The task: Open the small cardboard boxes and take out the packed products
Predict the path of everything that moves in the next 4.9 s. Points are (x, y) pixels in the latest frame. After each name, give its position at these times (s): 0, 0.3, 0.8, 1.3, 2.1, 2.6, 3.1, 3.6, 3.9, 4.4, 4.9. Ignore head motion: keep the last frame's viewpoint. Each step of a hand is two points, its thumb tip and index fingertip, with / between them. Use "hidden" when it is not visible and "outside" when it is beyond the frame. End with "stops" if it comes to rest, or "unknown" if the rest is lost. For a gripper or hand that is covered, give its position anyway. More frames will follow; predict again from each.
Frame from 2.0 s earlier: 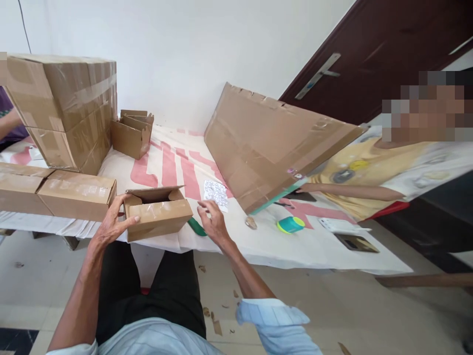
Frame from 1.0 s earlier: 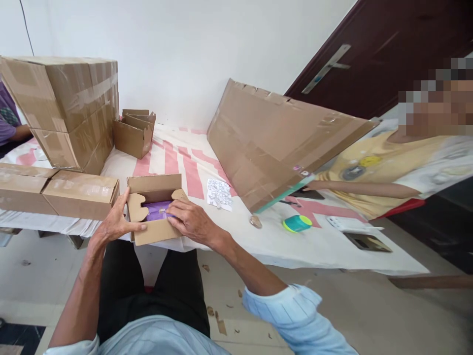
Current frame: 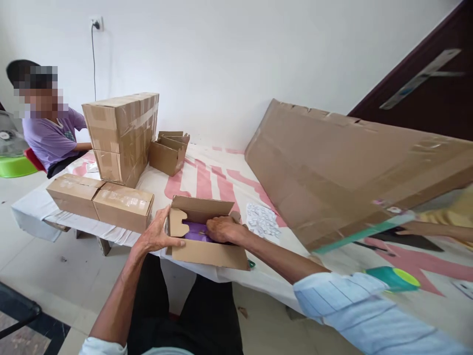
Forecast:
small cardboard box: (205, 234) (204, 231) (207, 230) (212, 228) (212, 228) (212, 228) (212, 228) (222, 221) (227, 217) (224, 214) (233, 202)
purple tissue pack: (197, 232) (198, 230) (222, 211) (210, 177) (189, 172) (206, 141) (198, 157) (171, 163) (170, 167) (176, 157) (186, 152)
left hand: (186, 245)/(173, 202) (185, 242)/(174, 202) (187, 220)/(177, 194) (197, 184)/(180, 158) (184, 173)/(178, 165) (198, 146)/(187, 123) (195, 160)/(187, 143) (164, 167)/(162, 155) (164, 168)/(164, 159) (172, 162)/(167, 154) (180, 153)/(178, 147)
right hand: (206, 233)/(208, 232) (214, 228)/(211, 230) (243, 201)/(241, 209) (236, 174)/(239, 160) (201, 170)/(196, 164) (230, 143)/(229, 122) (221, 171)/(221, 147) (233, 207)/(231, 209) (236, 205)/(237, 207) (236, 212)/(231, 209) (245, 193)/(242, 199)

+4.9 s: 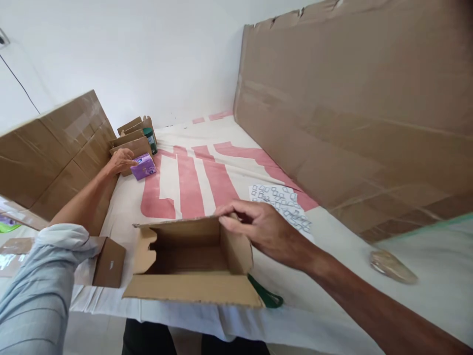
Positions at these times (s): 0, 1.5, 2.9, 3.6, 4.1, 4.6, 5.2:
small cardboard box: (192, 258) (134, 163) (130, 174) stops
small cardboard box: (96, 262) (96, 262) (92, 303) (119, 340) (116, 353) outside outside
green utility knife: (265, 294) (236, 263) (243, 265) (242, 270) (256, 281) (240, 261) (135, 313)
left hand: (138, 166)/(133, 159) (137, 165)/(141, 161) (115, 285)/(127, 240) (122, 320)/(114, 247) (149, 331)/(125, 260) (148, 346)/(121, 277) (139, 343)/(120, 295)
right hand: (217, 220)/(217, 226) (232, 265)/(231, 253) (240, 267)/(232, 251) (244, 277)/(237, 263) (246, 283)/(245, 271) (248, 275)/(241, 263) (140, 311)/(138, 302)

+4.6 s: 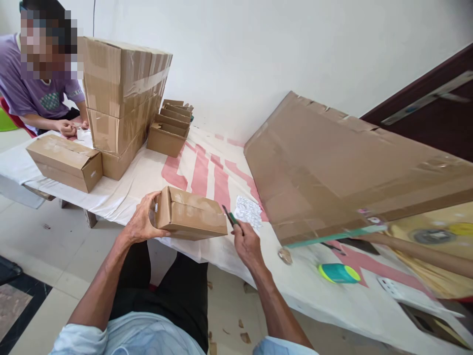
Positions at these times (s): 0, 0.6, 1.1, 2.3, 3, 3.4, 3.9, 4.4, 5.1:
small cardboard box: (191, 214) (184, 216) (183, 217) (174, 211) (174, 208) (174, 210) (175, 212) (174, 212) (177, 208)
green utility knife: (231, 218) (196, 202) (183, 200) (240, 212) (227, 230) (227, 230) (231, 207) (217, 198) (219, 227)
left hand: (170, 235)/(161, 193) (164, 232)/(157, 204) (163, 231)/(159, 200) (156, 220)/(153, 193) (156, 218)/(155, 190) (155, 220)/(154, 191) (154, 222)/(154, 193) (154, 222)/(155, 193) (155, 223)/(155, 181)
right hand: (233, 225)/(227, 221) (197, 204)/(187, 203) (184, 200)/(181, 205) (235, 214)/(232, 212) (212, 203)/(210, 195) (215, 206)/(212, 204) (235, 215)/(228, 216) (215, 199)/(219, 203) (221, 222)/(219, 222)

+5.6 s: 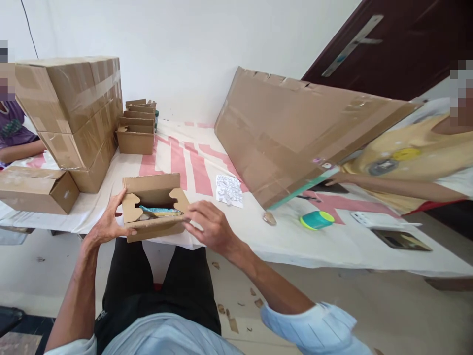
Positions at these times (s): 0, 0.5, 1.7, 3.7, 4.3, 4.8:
cartoon-printed snack packet: (159, 211) (159, 211) (156, 212) (149, 163) (154, 111) (150, 130)
right hand: (183, 220)/(179, 221) (179, 227)/(177, 231) (171, 213)/(173, 215) (163, 155)/(169, 164) (193, 108)/(180, 121) (183, 136)/(176, 137)

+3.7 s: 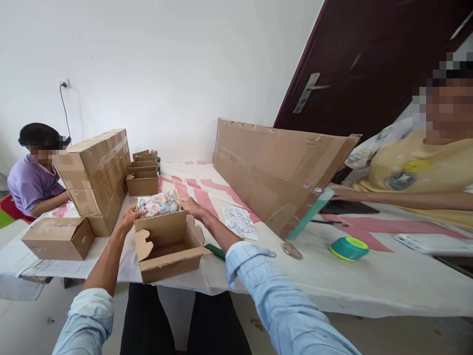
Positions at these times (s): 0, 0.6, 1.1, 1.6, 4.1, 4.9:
small cardboard box: (170, 247) (170, 247) (170, 247) (174, 243) (151, 184) (151, 184)
cartoon-printed snack packet: (158, 204) (156, 169) (154, 181) hidden hidden hidden
left hand: (150, 211)/(144, 209) (135, 179)/(131, 175) (138, 189)/(131, 185) unknown
right hand: (169, 197)/(176, 204) (183, 165)/(177, 172) (180, 184)/(177, 183) (185, 222)/(197, 224) (220, 254)/(218, 247) (220, 258)/(218, 253)

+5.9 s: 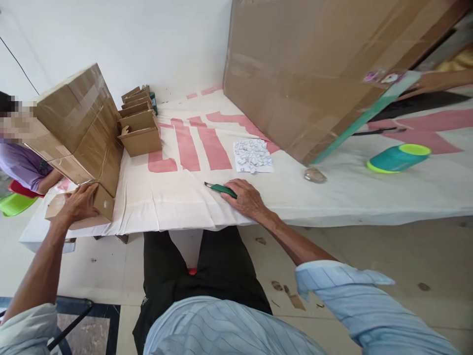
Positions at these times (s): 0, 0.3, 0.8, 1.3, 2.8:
small cardboard box: (111, 206) (125, 204) (138, 198) (138, 198) (153, 206)
green utility knife: (221, 189) (221, 190) (219, 187) (209, 186) (201, 203)
right hand: (222, 193)/(221, 189) (223, 192)/(221, 189) (222, 191)/(221, 188) (212, 191)/(211, 188) (211, 199)/(214, 198)

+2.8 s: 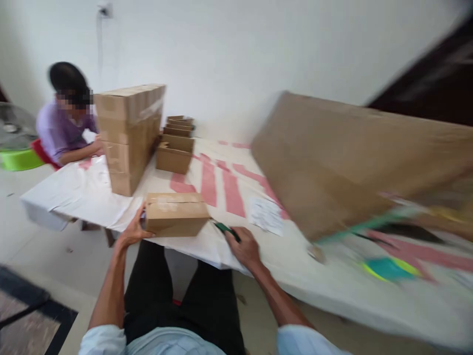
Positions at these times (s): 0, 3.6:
small cardboard box: (176, 214) (195, 195)
green utility knife: (226, 230) (262, 214)
left hand: (158, 236)/(148, 201) (222, 233)/(224, 227)
right hand: (226, 232)/(226, 232) (283, 239)/(292, 238)

